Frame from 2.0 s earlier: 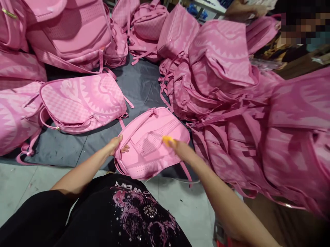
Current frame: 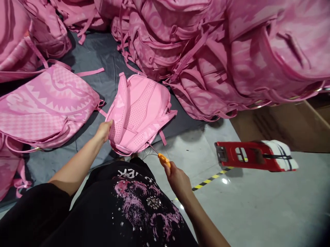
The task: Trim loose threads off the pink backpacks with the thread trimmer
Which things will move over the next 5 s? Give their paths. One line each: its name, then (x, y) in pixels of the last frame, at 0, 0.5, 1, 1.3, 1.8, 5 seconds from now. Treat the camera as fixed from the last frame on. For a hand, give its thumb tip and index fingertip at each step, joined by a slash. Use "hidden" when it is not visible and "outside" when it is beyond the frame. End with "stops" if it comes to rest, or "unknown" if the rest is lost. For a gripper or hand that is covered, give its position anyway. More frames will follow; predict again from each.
pink patterned backpack: (140, 113) (144, 111) (146, 110) (145, 109) (144, 111) (126, 115)
yellow thread trimmer with metal tip: (163, 160) (158, 153) (163, 150) (169, 165) (147, 163) (159, 138)
left hand: (113, 119)/(117, 120) (114, 115)/(125, 120) (114, 114)/(132, 120) (117, 115)/(133, 118) (138, 138)/(138, 123) (136, 98)/(133, 106)
right hand: (165, 165)/(167, 168) (157, 158)/(160, 159) (162, 154)/(164, 156) (167, 168)/(167, 171) (149, 167)/(151, 168) (159, 135)/(162, 146)

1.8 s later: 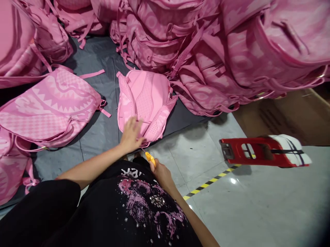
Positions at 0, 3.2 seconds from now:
pink patterned backpack: (144, 106) (129, 112)
yellow thread trimmer with metal tip: (150, 159) (161, 134)
left hand: (139, 134)/(140, 120) (136, 95)/(133, 103)
right hand: (152, 163)/(155, 165) (161, 131)/(164, 142)

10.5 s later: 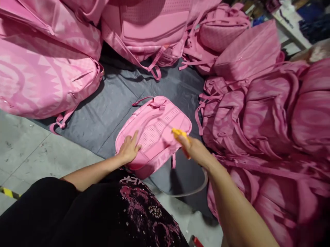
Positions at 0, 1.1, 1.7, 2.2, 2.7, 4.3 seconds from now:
pink patterned backpack: (153, 135) (157, 139) (159, 139) (159, 138) (159, 137) (165, 136)
yellow thread trimmer with metal tip: (179, 135) (190, 189) (158, 191) (148, 176) hidden (154, 207)
left hand: (140, 143)/(136, 132) (155, 155)/(154, 152) (131, 137)/(131, 142) (131, 135)/(137, 140) (132, 135)/(138, 143) (141, 181)/(141, 169)
right hand: (172, 138)/(171, 141) (201, 189)/(192, 189) (157, 194)/(158, 196) (146, 180)/(149, 178) unknown

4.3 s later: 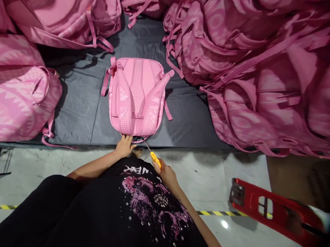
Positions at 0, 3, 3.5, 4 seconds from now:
pink patterned backpack: (137, 96) hidden hidden (118, 94)
yellow thread trimmer with metal tip: (155, 159) hidden hidden (162, 112)

